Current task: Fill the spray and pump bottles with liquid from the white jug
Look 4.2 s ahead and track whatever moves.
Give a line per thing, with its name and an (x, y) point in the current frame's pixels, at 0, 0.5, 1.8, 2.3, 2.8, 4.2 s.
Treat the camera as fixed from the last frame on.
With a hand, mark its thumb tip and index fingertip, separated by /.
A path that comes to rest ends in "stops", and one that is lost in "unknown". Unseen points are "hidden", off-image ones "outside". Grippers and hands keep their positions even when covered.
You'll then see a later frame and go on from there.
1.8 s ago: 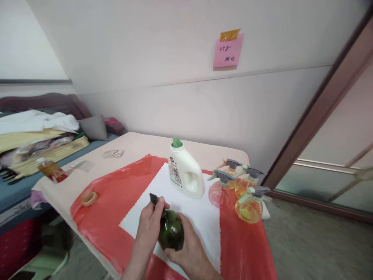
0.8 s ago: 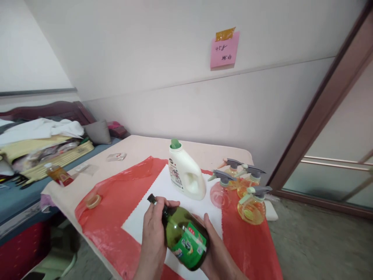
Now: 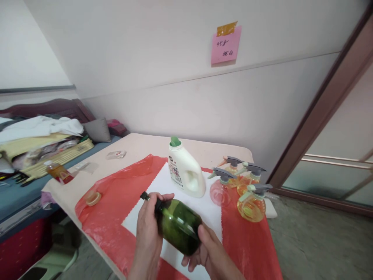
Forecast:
dark green bottle: (181, 227) (181, 230) (173, 237) (181, 241) (194, 225) (235, 237)
black pump head: (150, 199) (150, 200) hidden hidden (174, 202) (227, 221)
right hand: (195, 226)/(184, 216) (197, 227)/(180, 223) outside/(179, 229) (206, 239)/(184, 226) (208, 222)/(186, 225) unknown

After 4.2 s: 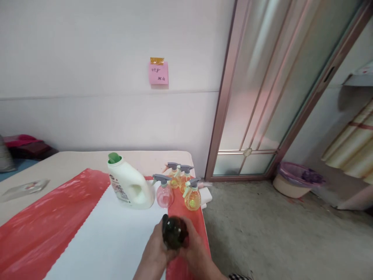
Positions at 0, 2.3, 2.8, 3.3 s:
dark green bottle: (175, 233) (177, 219) stops
black pump head: (166, 221) (175, 207) stops
left hand: (178, 242)/(171, 217) (134, 270)/(138, 247) outside/(144, 278) outside

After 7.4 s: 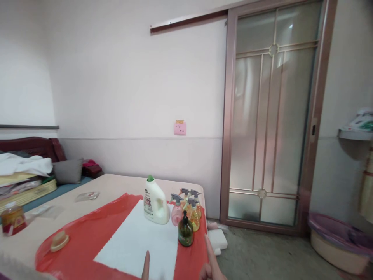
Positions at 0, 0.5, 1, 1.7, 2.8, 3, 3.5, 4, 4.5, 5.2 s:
dark green bottle: (185, 233) (185, 233) (185, 233) (185, 233) (184, 230) (183, 231) (181, 228) (168, 233) (160, 232) (157, 228)
black pump head: (185, 215) (185, 215) (185, 215) (185, 215) (183, 219) (177, 220) (164, 216) (149, 215) (140, 215) (136, 213)
white jug with green spout: (155, 202) (155, 202) (155, 202) (141, 216) (140, 209) stops

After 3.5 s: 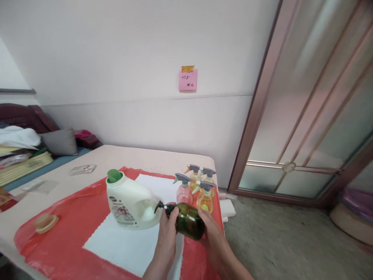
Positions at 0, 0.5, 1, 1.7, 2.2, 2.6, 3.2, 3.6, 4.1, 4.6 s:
dark green bottle: (189, 222) (169, 234) (157, 236) (153, 231) (151, 234) (153, 233) (153, 233) (156, 232) (164, 213) (139, 171)
black pump head: (164, 207) (139, 213) (124, 213) (117, 212) (117, 212) (118, 211) (121, 212) (108, 214) (88, 222) (88, 221)
left hand: (175, 207)/(175, 204) (153, 206)/(159, 209) (134, 204)/(140, 211) (128, 202)/(136, 210) (132, 204)/(137, 212) (132, 204)/(136, 213) (134, 204)/(137, 212) (117, 202)/(123, 209) (93, 209)/(99, 212) (93, 207)/(98, 212)
right hand: (199, 210)/(192, 208) (178, 215)/(166, 223) (153, 259)/(169, 224) (156, 247)/(164, 214) (163, 231)/(158, 219) (169, 214)/(150, 226) (169, 217)/(152, 224) (167, 245)/(170, 215) (172, 207)/(170, 201) (140, 163)/(142, 159)

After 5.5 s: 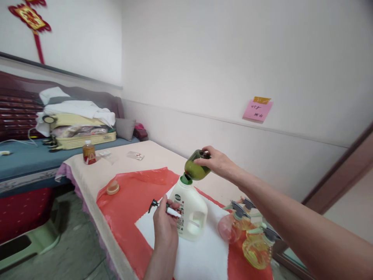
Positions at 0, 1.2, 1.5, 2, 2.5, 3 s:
dark green bottle: (197, 166) (218, 216) (225, 239) (228, 244) (219, 247) (219, 246)
black pump head: (159, 206) (156, 205) (156, 205) (187, 213) stops
left hand: (167, 195)/(169, 202) (162, 195)/(166, 201) (164, 195)/(168, 202) (197, 207)/(201, 214) (200, 211)/(203, 220) (198, 210)/(202, 218)
right hand: (195, 160)/(200, 152) (234, 214)/(223, 207) (243, 242)/(232, 228) (239, 255)/(231, 232) (232, 246)/(215, 235) (230, 258)/(214, 234)

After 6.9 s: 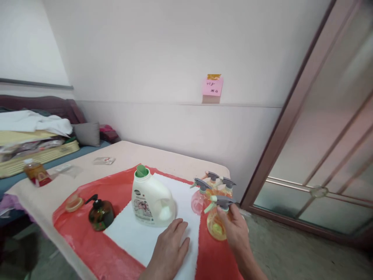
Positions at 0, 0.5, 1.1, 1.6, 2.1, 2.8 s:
yellow ribbed spray bottle: (217, 225) (183, 228) (170, 244) (166, 239) (164, 238) (165, 234)
gray and pale green trigger spray head: (222, 204) (159, 196) (137, 209) (129, 212) (128, 211) (118, 211)
left hand: (184, 239)/(189, 224) (191, 233)/(183, 210) (153, 203)/(156, 211) (148, 204)/(151, 212) (146, 203)/(148, 210) (139, 199)/(141, 208)
right hand: (217, 207)/(218, 200) (206, 216)/(193, 210) (181, 227)/(166, 244) (182, 226)/(164, 234) (180, 228)/(164, 233) (180, 243)/(179, 225)

